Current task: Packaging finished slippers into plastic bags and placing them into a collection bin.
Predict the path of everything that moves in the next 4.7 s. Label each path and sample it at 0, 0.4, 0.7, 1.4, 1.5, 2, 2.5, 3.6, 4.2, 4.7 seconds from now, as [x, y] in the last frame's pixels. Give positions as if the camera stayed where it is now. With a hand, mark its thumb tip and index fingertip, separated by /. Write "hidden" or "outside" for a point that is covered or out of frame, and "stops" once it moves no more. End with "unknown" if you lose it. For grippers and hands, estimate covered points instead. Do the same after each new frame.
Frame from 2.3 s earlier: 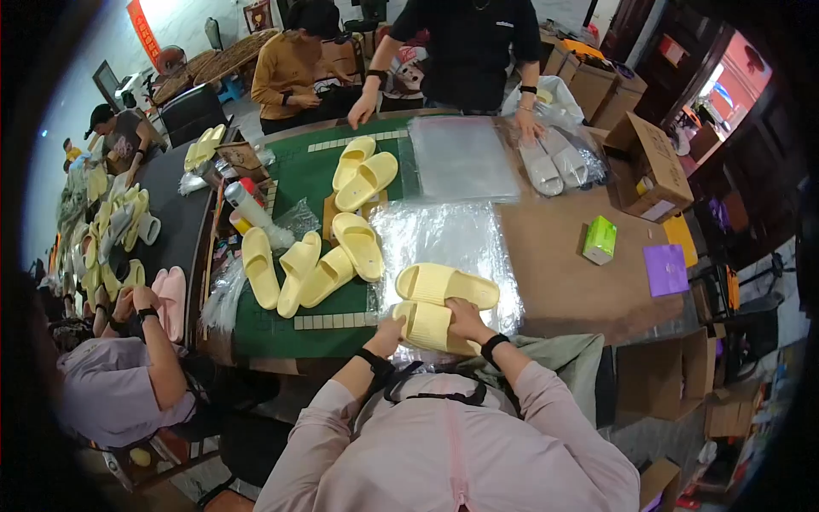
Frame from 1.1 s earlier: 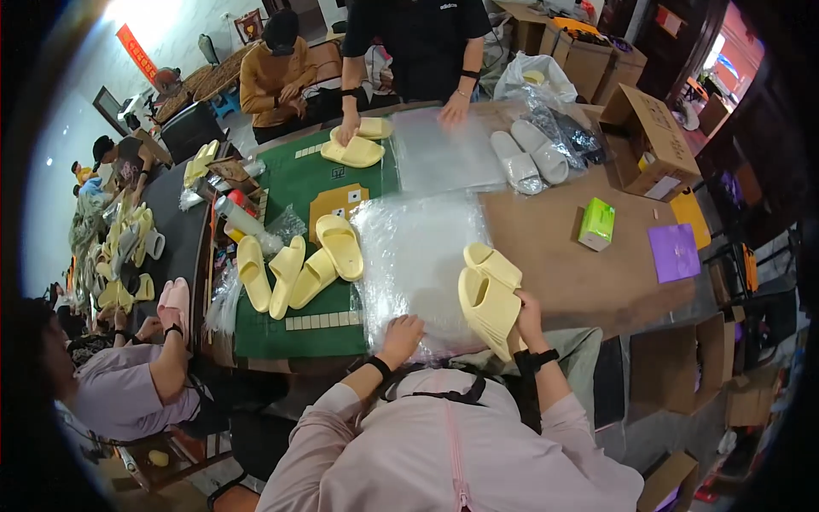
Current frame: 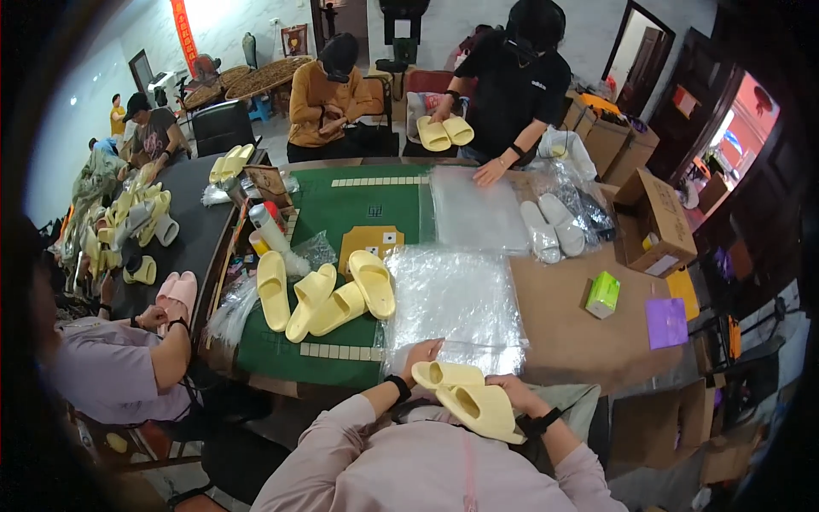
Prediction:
pair of yellow slippers: [468, 397] [478, 385] [482, 373] [478, 344] [479, 343] [465, 321] [451, 323] stops
left hand: [439, 344]/[440, 342] [437, 347]/[442, 333] [441, 351]/[446, 332] [461, 373]/[475, 358] [462, 374]/[476, 358] [448, 375]/[457, 376] [436, 389]/[435, 389] [424, 389]/[427, 387] stops
right hand: [484, 396]/[482, 394] [494, 383]/[492, 377] [502, 374]/[499, 369] [490, 353]/[494, 348] [491, 349]/[495, 344] [473, 332]/[480, 317] [463, 403]/[461, 396] unknown

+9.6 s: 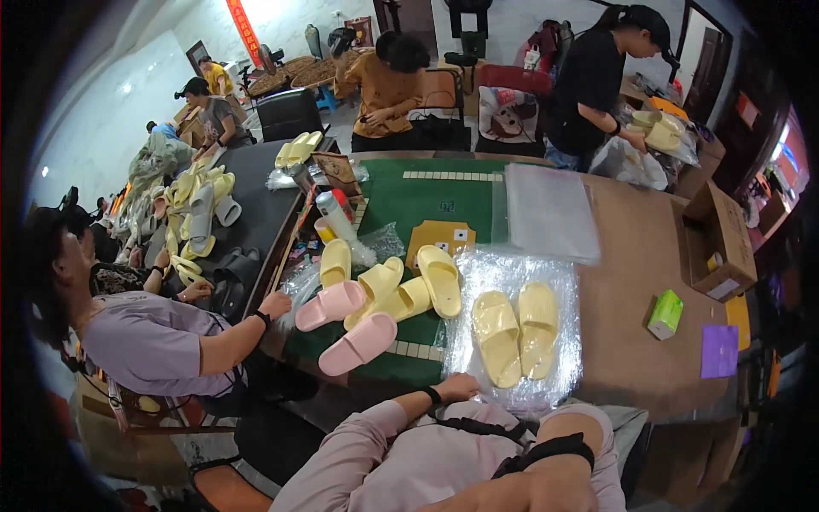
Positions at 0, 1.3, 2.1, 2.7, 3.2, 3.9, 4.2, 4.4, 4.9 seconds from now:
pair of yellow slippers: [516, 334] [516, 334] [514, 327] [521, 318] [557, 319] [620, 298] stops
clear plastic bag: [517, 330] [517, 330] [512, 326] [521, 315] [554, 316] [620, 308] stops
left hand: [476, 393]/[479, 393] [477, 392]/[482, 391] [513, 360]/[514, 362] [505, 360]/[509, 348] [480, 402]/[485, 389] [479, 398]/[484, 387] [456, 364]/[459, 350] [414, 341]/[403, 321] [382, 332]/[353, 321]
right hand: outside outside [504, 399]/[529, 346] [553, 345]/[553, 337] [605, 327]/[606, 321] [528, 360]/[528, 343] [497, 388]/[493, 370] stops

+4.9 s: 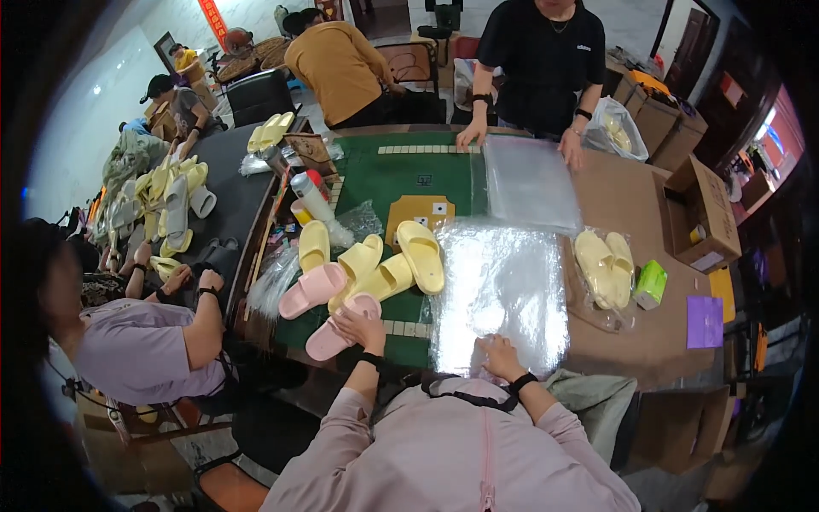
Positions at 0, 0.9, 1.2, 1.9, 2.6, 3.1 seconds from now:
pair of pink slippers: [329, 310] [334, 301] [340, 302] [424, 289] [488, 302] [481, 307]
left hand: [368, 311]/[338, 303] [334, 288]/[311, 295] [331, 296]/[324, 290] [388, 283]/[406, 274] [509, 312]/[508, 311] [469, 364]/[468, 359]
right hand: [486, 365]/[480, 341] [485, 368]/[479, 343] [485, 364]/[476, 343] [487, 364]/[478, 342] [478, 362]/[481, 351] [485, 357]/[493, 357]

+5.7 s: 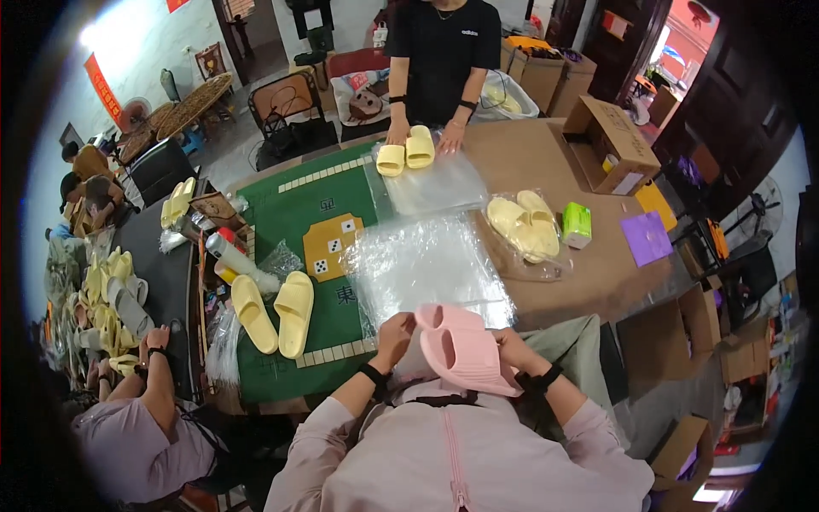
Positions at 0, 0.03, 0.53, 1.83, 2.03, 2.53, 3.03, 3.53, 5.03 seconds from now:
pair of pink slippers: [463, 349] [465, 346] [473, 341] [459, 287] [447, 288] [405, 320] [402, 314] [422, 314] [380, 321]
clear plastic bag: [429, 282] [430, 282] [425, 285] [439, 287] [436, 290] [399, 316] [406, 308] [425, 306] [386, 319]
left hand: [415, 321]/[414, 315] [416, 321]/[415, 315] [417, 306]/[418, 297] [459, 344]/[473, 333] [472, 352]/[481, 347] [395, 289]/[406, 285] [409, 289]/[420, 284] [365, 286]/[370, 279] [419, 305]/[429, 291]
right hand: [483, 350]/[473, 342] [485, 347]/[475, 339] [486, 343]/[478, 338] [459, 313]/[462, 298] [451, 306]/[452, 294] [437, 328]/[428, 301] [457, 314]/[473, 275] [476, 284]/[470, 289] [443, 363]/[443, 304]

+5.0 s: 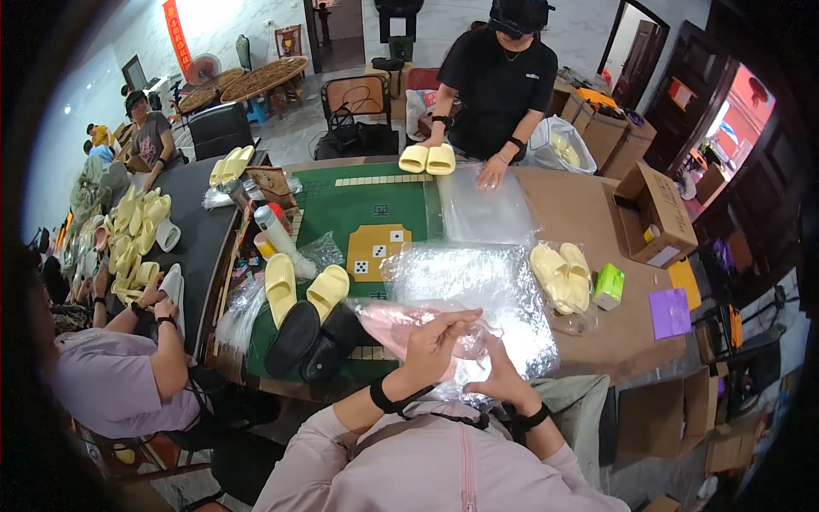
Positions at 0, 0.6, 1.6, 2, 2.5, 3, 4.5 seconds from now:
pair of pink slippers: [416, 333] [441, 308] [482, 334] [590, 298] [563, 247] [563, 247] [575, 237]
clear plastic bag: [420, 333] [442, 303] [482, 335] [591, 278] [563, 256] [563, 256] [576, 240]
left hand: [463, 326]/[475, 316] [490, 366]/[500, 362] [439, 323]/[449, 317] [462, 373]/[472, 358] [438, 387]/[445, 373] [426, 376]/[431, 362] [421, 390]/[431, 375]
right hand: [463, 386]/[478, 331] [466, 360]/[468, 352] [537, 345]/[541, 335] [633, 279]/[639, 271] [582, 320]/[588, 313] [462, 358]/[464, 346] [573, 253]/[584, 245]

